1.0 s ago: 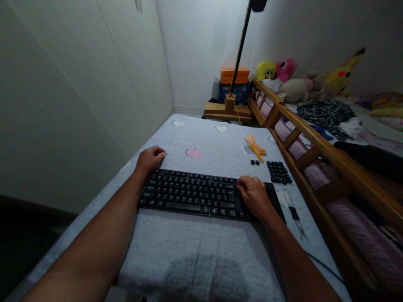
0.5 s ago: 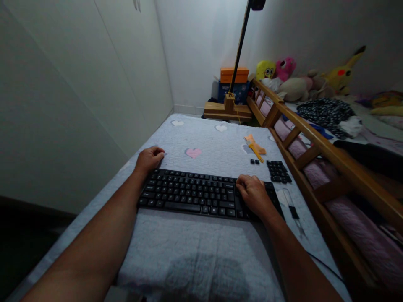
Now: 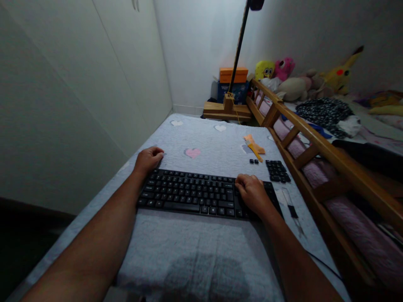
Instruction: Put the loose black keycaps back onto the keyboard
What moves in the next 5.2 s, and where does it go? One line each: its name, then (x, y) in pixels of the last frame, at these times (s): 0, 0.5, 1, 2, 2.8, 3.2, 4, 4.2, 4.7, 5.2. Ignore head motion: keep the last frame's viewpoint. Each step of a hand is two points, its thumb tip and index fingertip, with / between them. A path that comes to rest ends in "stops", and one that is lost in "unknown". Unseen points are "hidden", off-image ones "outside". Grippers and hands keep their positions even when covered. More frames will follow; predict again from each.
black keycap: (251, 161) (251, 161) (251, 161) (251, 161) (251, 161) (252, 161) (245, 185) stops
right hand: (237, 184)/(235, 186) (237, 183)/(235, 186) (237, 185)/(235, 186) (241, 181)/(240, 184) (252, 161)/(250, 160) (252, 161)/(251, 159) (246, 188)/(242, 186) stops

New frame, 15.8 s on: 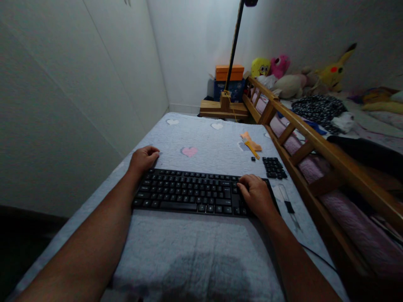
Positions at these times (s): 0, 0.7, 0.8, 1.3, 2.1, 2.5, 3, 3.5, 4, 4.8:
right hand: (240, 183)/(239, 186) (241, 184)/(238, 186) (241, 183)/(239, 185) (241, 183)/(238, 186) (240, 183)/(239, 186) (241, 183)/(239, 186) (240, 183)/(239, 186) (242, 182)/(241, 184) (251, 175)/(250, 178) (254, 160)/(251, 158)

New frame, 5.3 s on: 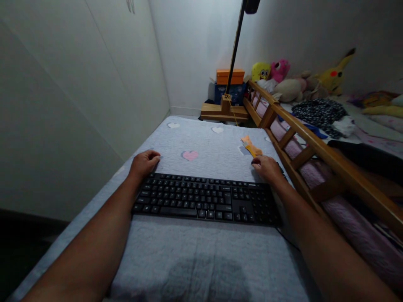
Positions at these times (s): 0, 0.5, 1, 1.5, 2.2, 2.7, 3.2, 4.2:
black keycap: (254, 164) (248, 190) stops
right hand: (253, 165)/(251, 164) (249, 192)/(246, 190) (248, 191)/(245, 191) (251, 188)/(248, 189) (248, 188)/(244, 191) (248, 188)/(245, 191) stops

